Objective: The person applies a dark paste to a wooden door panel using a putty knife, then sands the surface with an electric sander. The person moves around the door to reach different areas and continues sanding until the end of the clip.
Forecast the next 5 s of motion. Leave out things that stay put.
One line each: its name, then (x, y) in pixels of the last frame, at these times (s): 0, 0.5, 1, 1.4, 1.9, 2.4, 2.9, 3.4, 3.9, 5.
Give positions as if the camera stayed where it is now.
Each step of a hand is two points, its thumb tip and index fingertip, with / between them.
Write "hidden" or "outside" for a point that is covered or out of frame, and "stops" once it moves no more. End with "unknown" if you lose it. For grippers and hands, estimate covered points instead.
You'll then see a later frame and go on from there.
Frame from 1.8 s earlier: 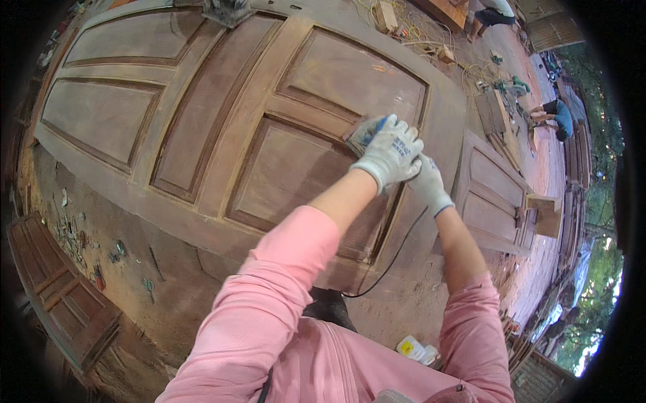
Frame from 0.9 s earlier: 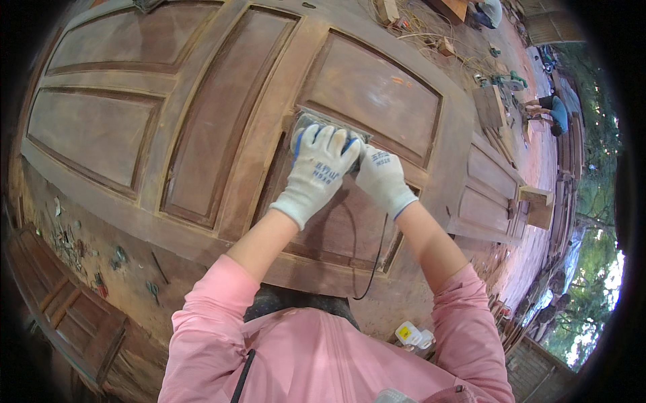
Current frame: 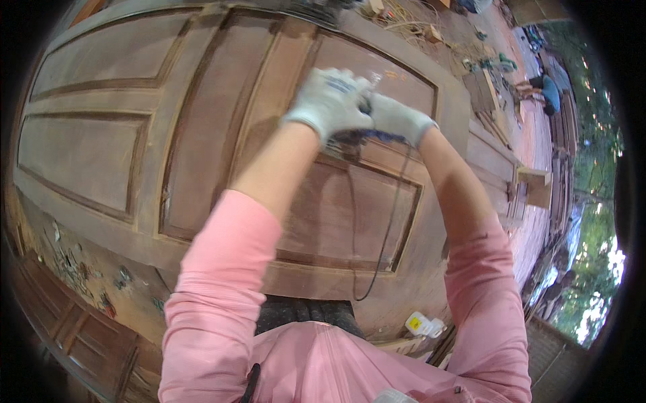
blue and grey electric sander: (341, 123) (410, 151) (429, 166) (373, 149) (416, 160) (388, 152) (340, 140) (423, 174) (393, 169) (350, 165)
left hand: (367, 114)/(356, 92) (432, 149)/(424, 122) (459, 177)/(456, 157) (388, 162)/(394, 134) (437, 180)/(453, 164) (396, 184)/(419, 158) (324, 167)/(351, 132) (442, 191)/(451, 170) (416, 162)/(409, 138) (371, 157)/(367, 131)
right hand: (353, 117)/(359, 116) (423, 157)/(427, 158) (447, 177)/(449, 173) (382, 153)/(383, 143) (438, 176)/(440, 170) (407, 166)/(405, 152) (352, 146)/(349, 133) (440, 184)/(444, 177) (407, 161)/(409, 149) (365, 157)/(366, 146)

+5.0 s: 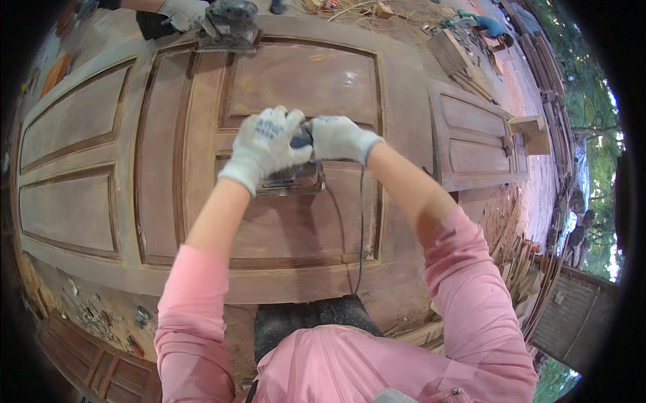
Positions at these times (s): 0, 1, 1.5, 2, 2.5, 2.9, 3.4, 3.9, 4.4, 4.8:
blue and grey electric sander: (291, 161) (251, 223) (307, 238) (256, 271) (225, 290) (146, 253) (139, 144) (138, 119) (161, 209) (163, 94)
left hand: (305, 147)/(295, 123) (271, 206)/(262, 203) (345, 257)/(340, 249) (284, 273)/(279, 264) (242, 298)/(238, 291) (124, 247)/(122, 231) (108, 203)/(98, 188) (108, 205)/(98, 189) (144, 217)/(139, 194) (143, 217)/(139, 194)
right hand: (308, 149)/(309, 138) (270, 226)/(277, 200) (324, 266)/(332, 239) (282, 285)/(280, 253) (247, 304)/(250, 272) (158, 277)/(169, 248) (137, 161)/(142, 158) (133, 139)/(145, 126) (149, 238)/(181, 220) (151, 121)/(175, 105)

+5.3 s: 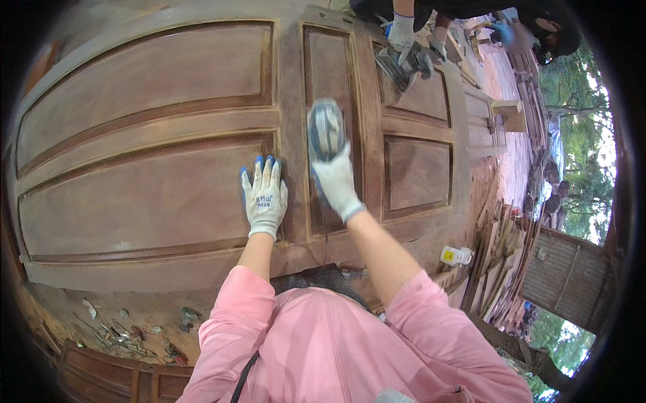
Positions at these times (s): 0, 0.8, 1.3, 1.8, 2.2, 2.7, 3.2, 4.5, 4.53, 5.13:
blue and grey electric sander: (327, 132) (297, 127) (253, 267) (280, 268) (263, 262) (115, 279) (73, 281) (28, 271) (30, 273) (18, 253)
left hand: (281, 184)/(276, 161) (330, 116)/(329, 107) (279, 287)/(280, 274) (308, 276)/(305, 269) (302, 281)/(296, 273) (120, 290)/(116, 282) (62, 276)/(63, 272) (20, 268)/(21, 266) (22, 270)/(23, 269) unknown
right hand: (315, 159)/(341, 138) (296, 129)/(295, 118) (276, 285)/(273, 260) (300, 282)/(298, 264) (294, 273)/(292, 258) (141, 290)/(137, 267) (83, 287)/(75, 260) (35, 278)/(34, 263) (39, 281)/(36, 265) (24, 256)/(23, 244)

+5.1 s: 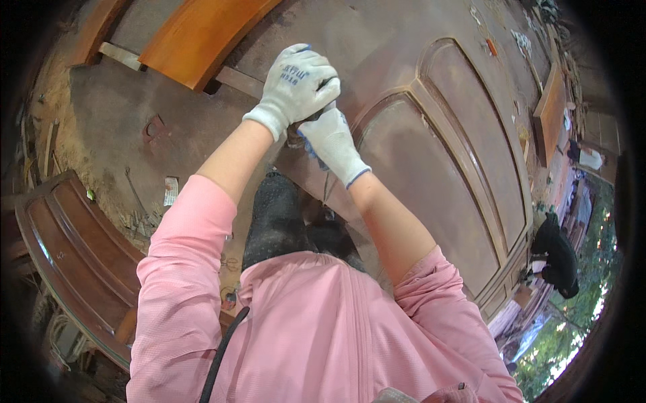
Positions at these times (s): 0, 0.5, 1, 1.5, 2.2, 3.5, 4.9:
blue and grey electric sander: (305, 109) (338, 140) (340, 133) (392, 86) (348, 90) (371, 221) (415, 212)
left hand: (338, 95)/(331, 90) (362, 170)/(365, 161) (364, 164)/(366, 155) (423, 90)/(419, 84) (373, 105)/(379, 100) (379, 262)/(403, 251) (421, 219)/(441, 202)
right hand: (303, 123)/(313, 106) (317, 180)/(338, 163) (319, 169)/(341, 156) (376, 88)/(392, 86) (328, 111)/(346, 108) (365, 260)/(370, 253) (423, 208)/(425, 204)

